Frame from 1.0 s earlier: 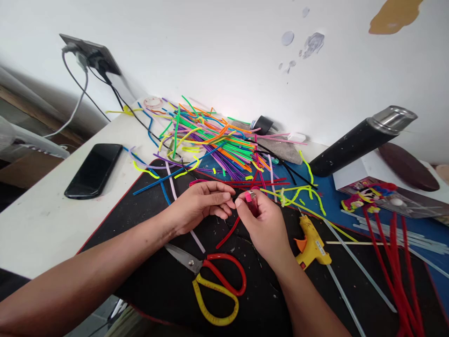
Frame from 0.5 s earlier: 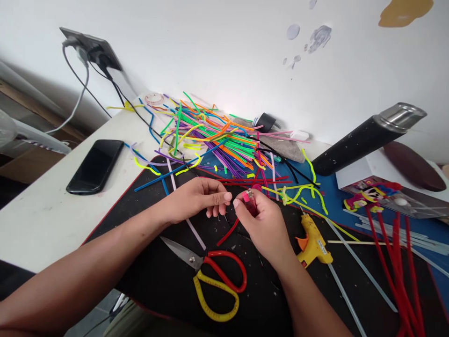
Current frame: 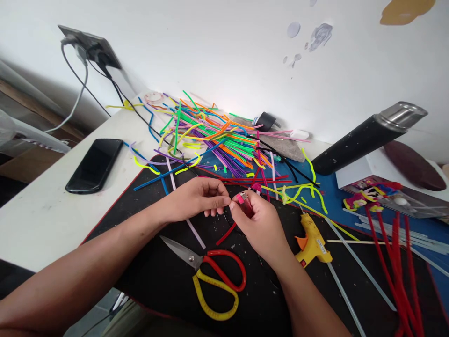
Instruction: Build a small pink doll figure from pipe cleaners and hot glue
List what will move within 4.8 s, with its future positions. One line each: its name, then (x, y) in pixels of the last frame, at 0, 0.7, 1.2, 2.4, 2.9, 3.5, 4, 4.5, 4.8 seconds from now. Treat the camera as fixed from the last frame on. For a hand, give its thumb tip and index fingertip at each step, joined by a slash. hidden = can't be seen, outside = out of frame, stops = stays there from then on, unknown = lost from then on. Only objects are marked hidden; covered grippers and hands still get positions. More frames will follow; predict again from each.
pink lighter: (243, 199) (249, 195) (245, 197) (244, 198) (243, 198) (246, 196) (249, 195) (299, 181) (317, 178)
short black pipe cleaner piece: (231, 200) (225, 187) (226, 190) (229, 199) (230, 199) (231, 200) (230, 197) (202, 156) (187, 143)
left hand: (239, 203)/(227, 206) (231, 191)/(219, 195) (233, 191)/(220, 196) (238, 197)/(225, 203) (237, 199)/(226, 204) (236, 197)/(232, 197) (234, 195)/(229, 195) (203, 156)/(200, 159) (190, 144)/(185, 145)
right hand: (232, 204)/(234, 210) (236, 196)/(233, 202) (233, 199)/(230, 206) (231, 201)/(233, 211) (231, 202)/(232, 210) (234, 199)/(235, 207) (236, 198)/(237, 205) (280, 179)/(280, 184) (295, 174)/(297, 183)

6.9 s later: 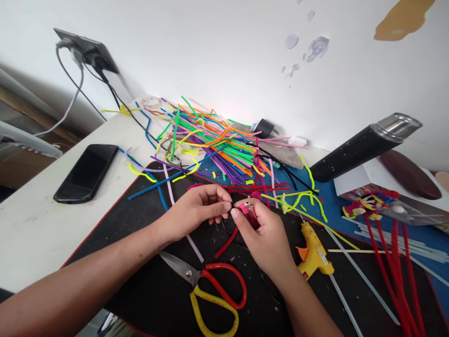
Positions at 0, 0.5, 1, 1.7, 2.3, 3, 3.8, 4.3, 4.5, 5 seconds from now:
pink lighter: (246, 209) (248, 210) (246, 211) (249, 207) (248, 208) (271, 199) (294, 194) (298, 193) (292, 196) (301, 195)
short black pipe cleaner piece: (232, 206) (230, 208) (230, 211) (231, 210) (230, 211) (222, 194) (205, 171) (195, 160) (197, 162) (191, 158)
left hand: (236, 205)/(229, 207) (232, 205)/(233, 202) (233, 211)/(234, 212) (234, 208)/(228, 210) (233, 207)/(227, 210) (231, 196)/(219, 200) (207, 170)/(201, 176) (195, 161)/(192, 167) (195, 161)/(193, 166) (189, 158)/(187, 163)
right hand: (234, 210)/(233, 213) (235, 211)/(234, 219) (232, 214)/(235, 224) (235, 210)/(233, 216) (234, 210)/(232, 216) (256, 197)/(252, 203) (276, 190)/(272, 193) (279, 190)/(274, 193) (273, 193)/(269, 195) (281, 191)/(276, 193)

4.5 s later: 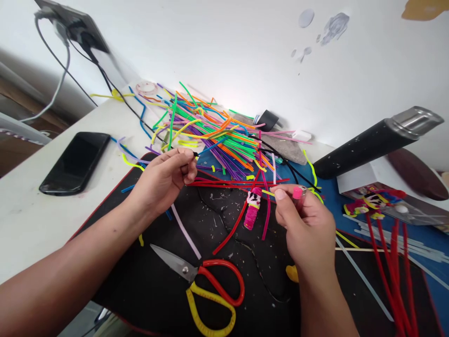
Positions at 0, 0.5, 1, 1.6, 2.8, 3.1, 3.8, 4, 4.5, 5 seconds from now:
pink lighter: (297, 194) (308, 193) (368, 195) (314, 192) (253, 205) (251, 206) (291, 196) (348, 191) (418, 199) (398, 197)
short black pipe cleaner piece: (195, 154) (189, 149) (175, 139) (208, 167) (231, 203) (231, 205) hidden hidden hidden hidden
left hand: (193, 153)/(191, 158) (186, 150)/(184, 155) (176, 143)/(170, 147) (210, 166)/(204, 170) (239, 205)/(223, 207) (237, 208)/(224, 209) (191, 147)/(189, 154) (159, 120)/(159, 126) (177, 96)/(178, 100) unknown
right hand: (277, 190)/(272, 192) (285, 189)/(280, 190) (335, 184)/(331, 185) (292, 187)/(284, 189) (238, 206)/(233, 210) (237, 208)/(232, 213) (273, 194)/(266, 196) (323, 183)/(316, 189) (387, 184)/(370, 189) (375, 184)/(358, 188)

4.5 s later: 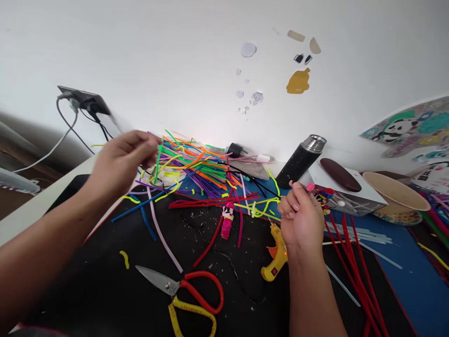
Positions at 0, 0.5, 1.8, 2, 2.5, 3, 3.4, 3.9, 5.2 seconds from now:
pink lighter: (310, 187) (300, 188) (283, 190) (276, 191) (263, 192) (257, 194) (247, 198) (241, 201) (226, 208)
long black pipe cleaner: (251, 180) hidden (221, 197) (205, 214) (209, 223) (212, 216) (208, 225) (216, 225) (212, 209)
right hand: (292, 181)/(292, 187) (285, 182)/(284, 188) (267, 186)/(266, 191) (261, 187)/(262, 192) (249, 190)/(250, 195) (242, 192)/(244, 196) (234, 196)/(235, 201) (228, 200)/(227, 206) (214, 209)/(218, 219)

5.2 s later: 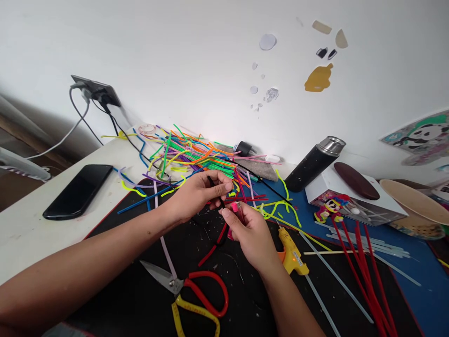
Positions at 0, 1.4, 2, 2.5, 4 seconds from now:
pink lighter: (235, 208) (249, 202) (246, 204) (245, 204) (251, 203)
long black pipe cleaner: (219, 208) (236, 225) (235, 228) (235, 228) (242, 244)
left hand: (240, 187)/(229, 190) (230, 181)/(225, 174) (229, 183)/(228, 176) (230, 183)/(228, 178) (237, 199)/(235, 191)
right hand: (223, 208)/(226, 218) (237, 199)/(239, 214) (233, 202)/(237, 217) (232, 202)/(236, 217) (237, 201)/(235, 212)

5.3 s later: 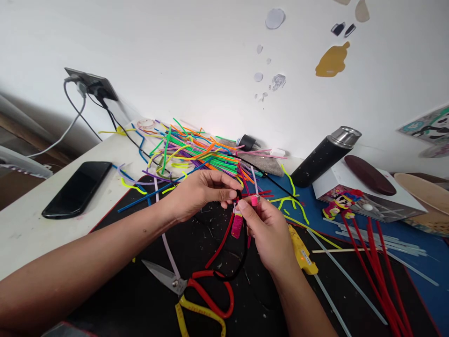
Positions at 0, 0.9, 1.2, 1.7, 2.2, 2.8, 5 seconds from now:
pink lighter: (255, 201) (253, 202) (250, 203) (251, 202) (253, 202) (253, 207) (196, 224)
long black pipe cleaner: (246, 246) (243, 247) (239, 243) (241, 233) (240, 233) (226, 204) (209, 174)
left hand: (244, 197)/(241, 189) (243, 195)/(240, 192) (242, 195)/(238, 193) (239, 192)/(235, 189) (240, 194)/(235, 191) (221, 162)/(215, 163) (197, 132)/(196, 138)

